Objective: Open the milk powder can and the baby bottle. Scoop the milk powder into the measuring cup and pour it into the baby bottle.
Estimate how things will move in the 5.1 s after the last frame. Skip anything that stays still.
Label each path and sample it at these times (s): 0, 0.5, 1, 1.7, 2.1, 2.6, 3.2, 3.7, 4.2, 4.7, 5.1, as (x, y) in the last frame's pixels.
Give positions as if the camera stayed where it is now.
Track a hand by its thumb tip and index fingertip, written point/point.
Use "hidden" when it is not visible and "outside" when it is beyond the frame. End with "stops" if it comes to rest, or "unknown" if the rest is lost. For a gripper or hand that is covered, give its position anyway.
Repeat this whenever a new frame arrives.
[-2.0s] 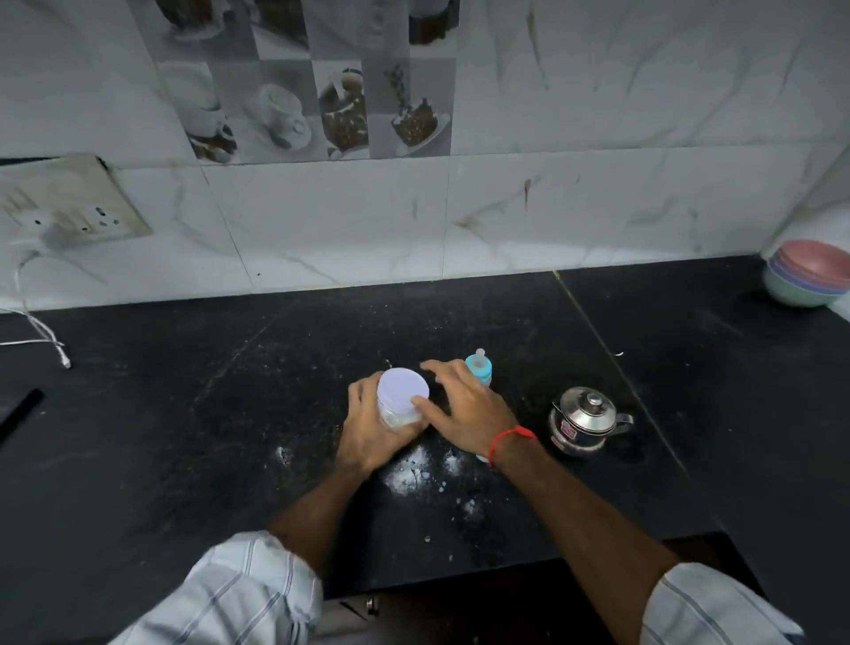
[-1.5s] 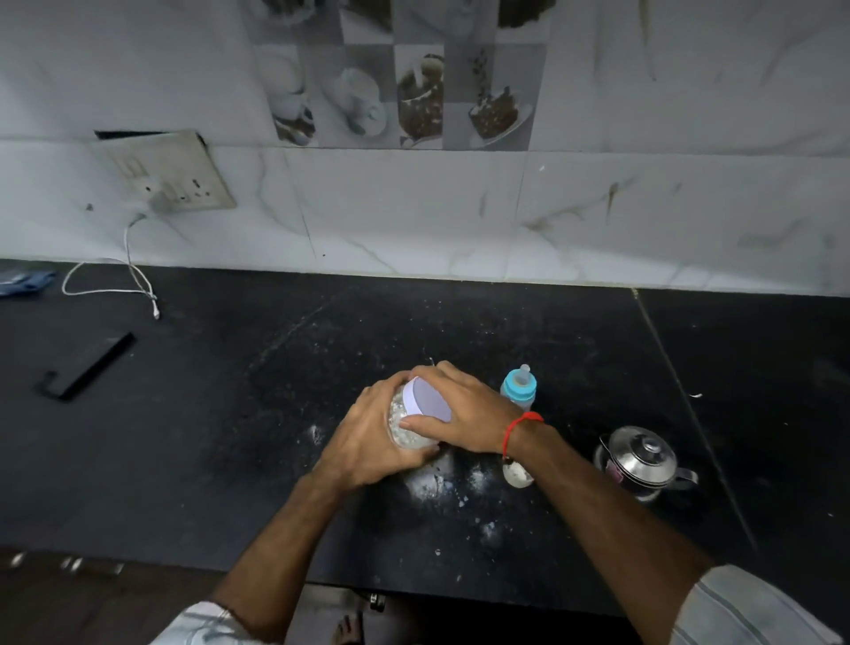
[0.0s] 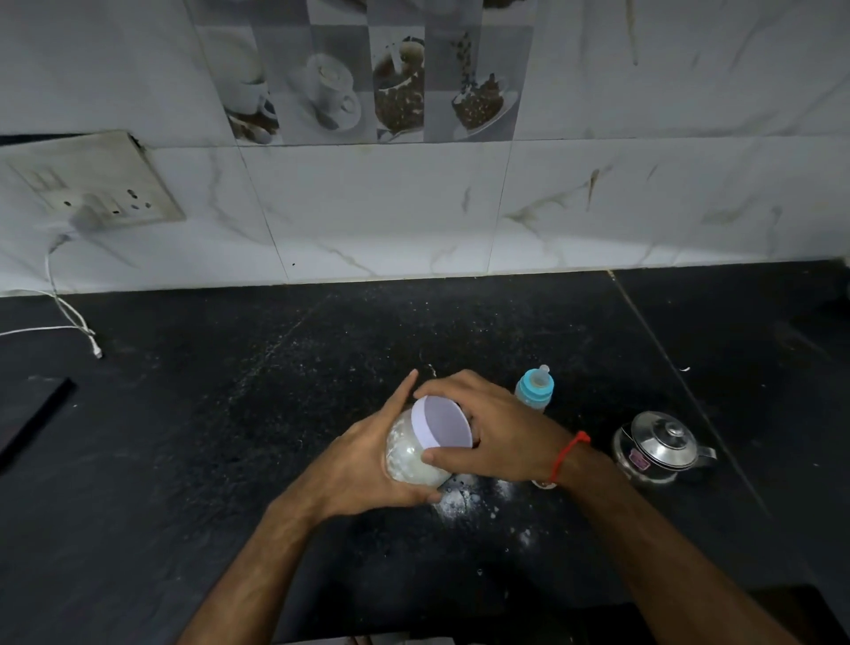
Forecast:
clear jar of milk powder: (416, 450) (424, 419) (419, 430) stops
round lavender lid: (442, 424) (454, 511) stops
bottle nipple with blue ring: (537, 383) (537, 383) (537, 383) (554, 387) (572, 413) (564, 421) hidden hidden (559, 474) stops
small clear measuring cup: (545, 481) (545, 481) (545, 481) (545, 481) (545, 481) (545, 481) (545, 481) (546, 466) (414, 464) (377, 471) (384, 476)
left hand: (441, 499)/(412, 366) (450, 460)/(425, 393) (462, 453)/(388, 372) (542, 416)/(508, 379) (522, 434)/(501, 384) (450, 470)/(458, 456) (400, 459)/(382, 418) (444, 491)/(434, 448) (427, 482)/(408, 439) (399, 484)/(373, 447) (405, 489)/(379, 451)
right hand: (425, 454)/(417, 393) (449, 544)/(468, 513) (528, 407)/(566, 376) (532, 395)/(545, 375) (550, 424)/(567, 397) (555, 429)/(562, 409) (559, 441)/(567, 423) (531, 480)/(537, 438) (400, 467)/(409, 433) (433, 401)/(428, 390) (437, 403)/(425, 392)

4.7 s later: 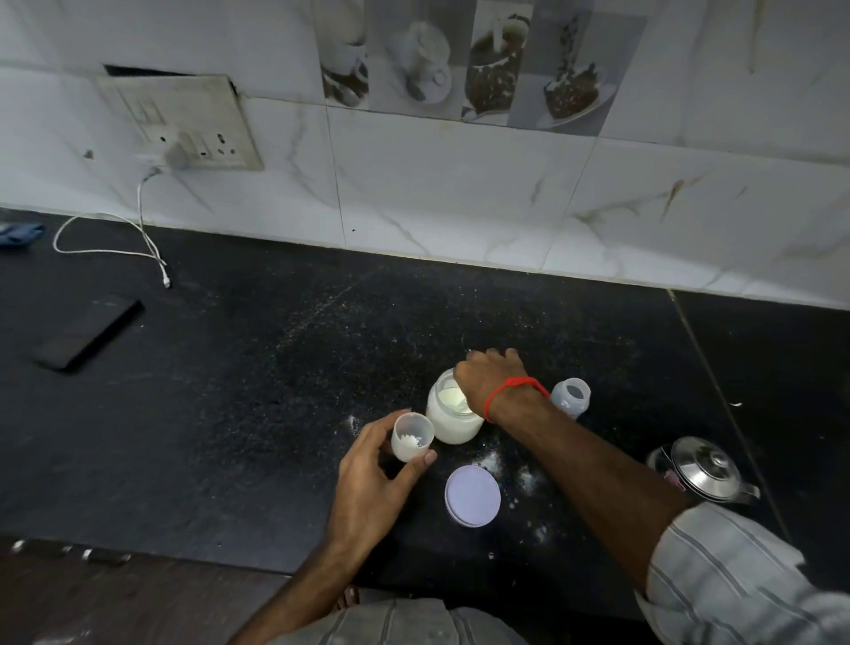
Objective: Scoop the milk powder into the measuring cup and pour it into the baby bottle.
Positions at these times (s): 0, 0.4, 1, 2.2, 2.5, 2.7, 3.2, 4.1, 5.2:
small clear measuring cup: (412, 436) (417, 443) (417, 441) (434, 384) (436, 385) (435, 386) (433, 393) (413, 406) (679, 408)
small pale blue scoop: hidden hidden (455, 397) (444, 376) (448, 377) (450, 383) (455, 390) (456, 397) (465, 408)
left hand: (430, 454)/(411, 414) (435, 460)/(415, 419) (434, 457)/(415, 419) (451, 401)/(424, 362) (454, 403)/(428, 363) (452, 404)/(428, 363) (449, 412)/(426, 371) (431, 425)/(408, 385) (589, 423)/(559, 370)
right hand: (473, 383)/(467, 373) (476, 386)/(464, 374) (459, 395)/(470, 402) (469, 377)/(476, 377) (478, 386)/(482, 383) (483, 390)/(487, 388) (488, 394)/(486, 393) (451, 389)/(452, 386) (656, 421)/(684, 383)

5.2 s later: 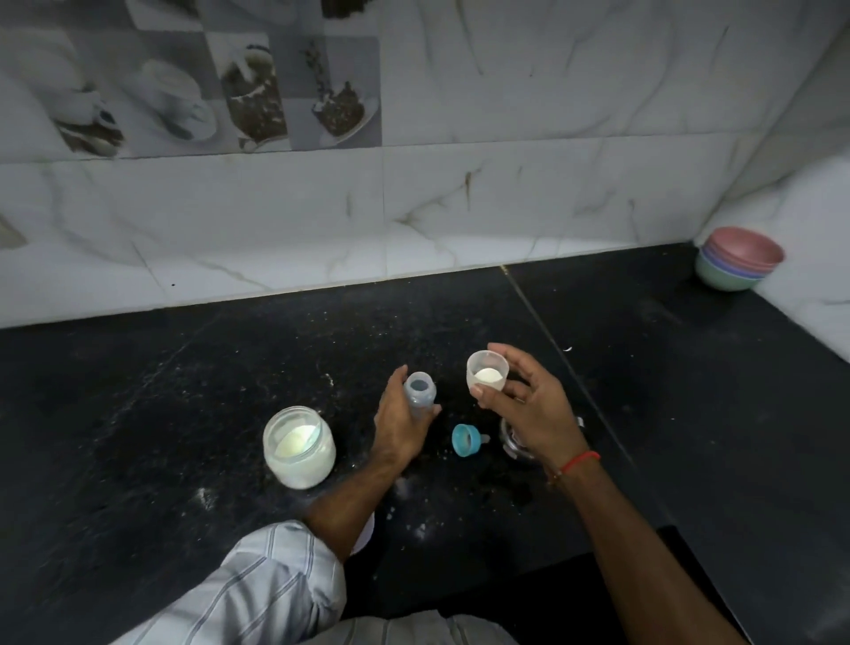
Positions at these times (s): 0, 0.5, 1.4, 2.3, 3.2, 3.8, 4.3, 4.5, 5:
clear baby bottle: (418, 396) (432, 394) (402, 414) (399, 417) (385, 409) (386, 398) stops
small clear measuring cup: (487, 374) (475, 355) (451, 351) (447, 351) (448, 347) (452, 343) (456, 345) (455, 344) (455, 354)
left hand: (441, 409)/(407, 368) (463, 412)/(438, 367) (456, 413)/(428, 363) (460, 411)/(430, 360) (456, 408)/(407, 336) (456, 402)/(419, 347) (457, 401)/(416, 346) (454, 404)/(414, 347) (453, 407)/(414, 353)
right hand: (473, 392)/(488, 350) (468, 381)/(471, 336) (464, 377)/(427, 335) (464, 375)/(412, 337) (460, 374)/(421, 331) (464, 371)/(427, 331) (462, 371)/(434, 333) (458, 371)/(432, 332) (454, 381)/(433, 333)

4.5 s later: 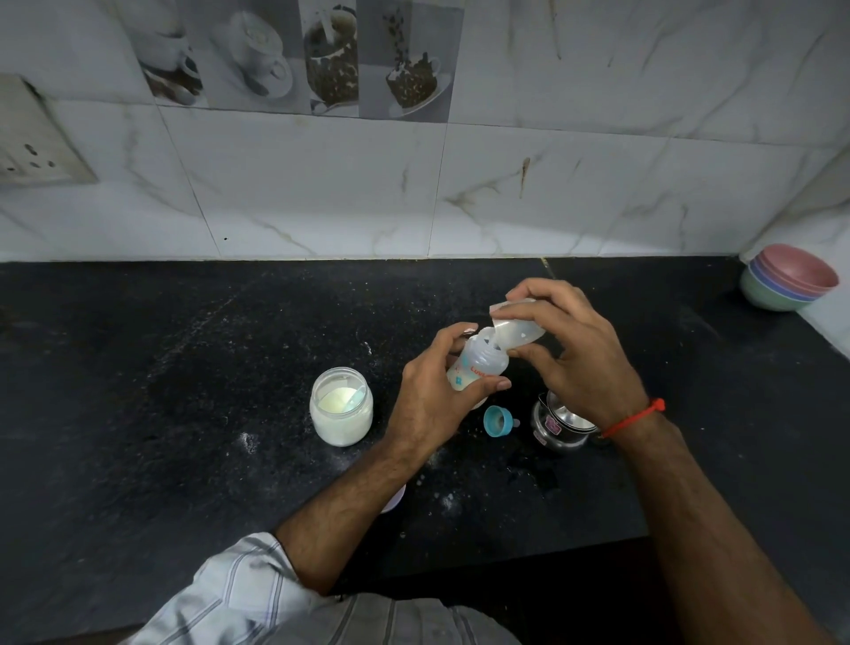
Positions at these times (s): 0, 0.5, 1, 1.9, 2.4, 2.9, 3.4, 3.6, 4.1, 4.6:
clear baby bottle: (477, 363) (475, 365) (448, 371) (426, 379) (423, 383) (426, 382) (444, 385) (446, 387) (451, 391) (427, 385)
small clear measuring cup: (517, 324) (516, 332) (509, 335) (473, 362) (470, 377) (485, 324) (473, 337) (474, 335) (486, 349) (465, 371)
left hand: (505, 382)/(470, 324) (503, 386)/(469, 330) (473, 378)/(439, 341) (445, 388)/(410, 355) (443, 392)/(405, 359) (452, 394)/(415, 358) (470, 395)/(432, 352) (474, 396)/(434, 354) (477, 404)/(442, 361) (450, 392)/(420, 358)
right hand: (515, 351)/(497, 310) (510, 360)/(497, 311) (496, 364)/(505, 314) (460, 390)/(463, 357) (456, 402)/(459, 370) (468, 359)/(480, 315) (477, 362)/(446, 334) (483, 363)/(449, 332) (489, 370)/(458, 334) (452, 387)/(461, 352)

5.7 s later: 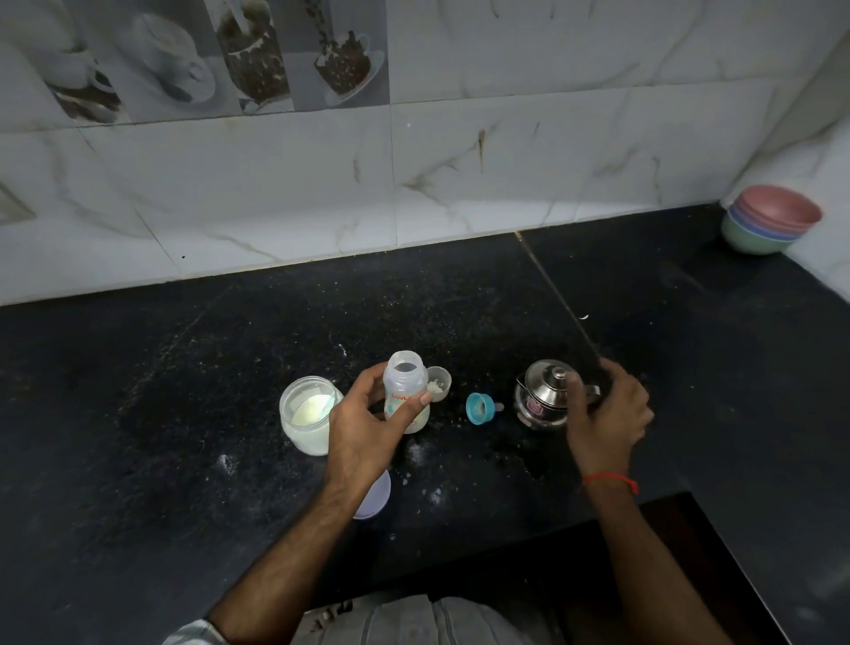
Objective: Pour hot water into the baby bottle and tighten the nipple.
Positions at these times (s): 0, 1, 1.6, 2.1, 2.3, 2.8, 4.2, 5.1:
clear baby bottle: (406, 390) (433, 399) (439, 404) (432, 406) (432, 404) (429, 408) (437, 423) (441, 413)
small lidded steel kettle: (550, 394) (553, 369) (514, 353) (483, 353) (481, 351) (483, 344) (491, 327) (488, 331)
left hand: (425, 396)/(399, 367) (456, 408)/(427, 369) (465, 415)/(438, 371) (462, 418)/(432, 371) (462, 417)/(431, 370) (454, 422)/(429, 379) (458, 440)/(431, 395) (467, 429)/(438, 384)
right hand: (573, 377)/(598, 368) (600, 354)/(589, 359) (534, 306)/(535, 313) (485, 318)/(495, 319) (480, 314)/(489, 312) (484, 306)/(495, 304) (491, 286)/(504, 280) (483, 294)/(499, 284)

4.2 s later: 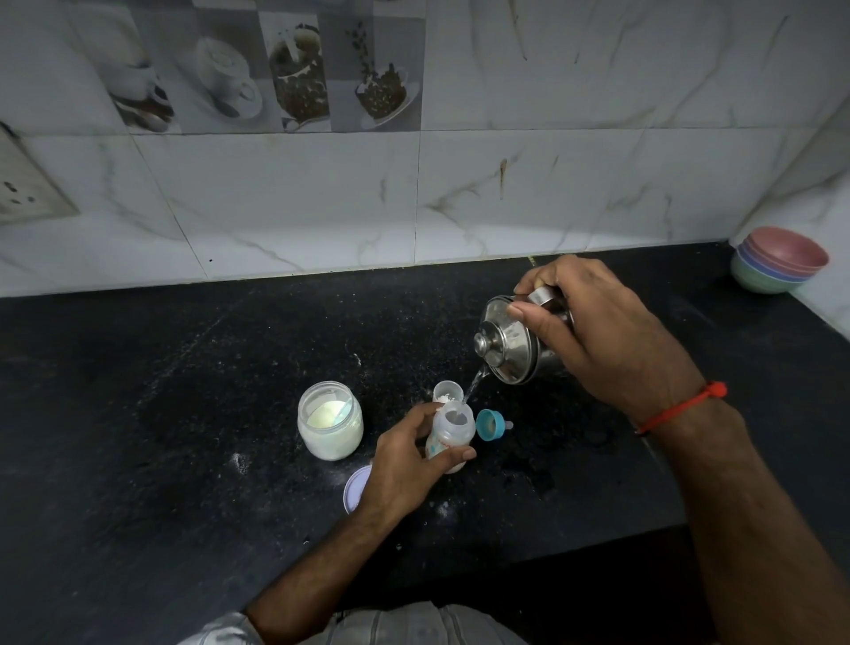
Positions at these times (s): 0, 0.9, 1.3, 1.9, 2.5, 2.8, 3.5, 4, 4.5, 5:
clear baby bottle: (450, 435) (456, 425) (458, 421) (456, 429) (426, 411) (414, 405) (401, 413) (402, 415) (413, 424) (424, 422)
bottle nipple with blue ring: (491, 426) (491, 426) (491, 426) (491, 426) (491, 426) (491, 426) (488, 432) (485, 437) (420, 374) (435, 380)
small lidded steel kettle: (519, 339) (516, 342) (515, 350) (510, 376) (561, 408) (557, 420) stops
left hand: (471, 453)/(446, 407) (480, 441)/(454, 396) (482, 440)/(456, 393) (484, 444)/(459, 395) (447, 426)/(417, 391) (434, 417)/(402, 383) (421, 425)/(391, 390) (423, 427)/(394, 393) (437, 426)/(407, 392) (445, 425)/(424, 377)
right hand: (520, 302)/(530, 298) (512, 309)/(524, 302) (511, 319)/(517, 313) (514, 344)/(519, 345) (606, 391)/(599, 404) (598, 415)/(596, 414) (488, 429)/(483, 420) (479, 420)/(484, 418) (434, 395)/(434, 390) (431, 402)/(435, 348)

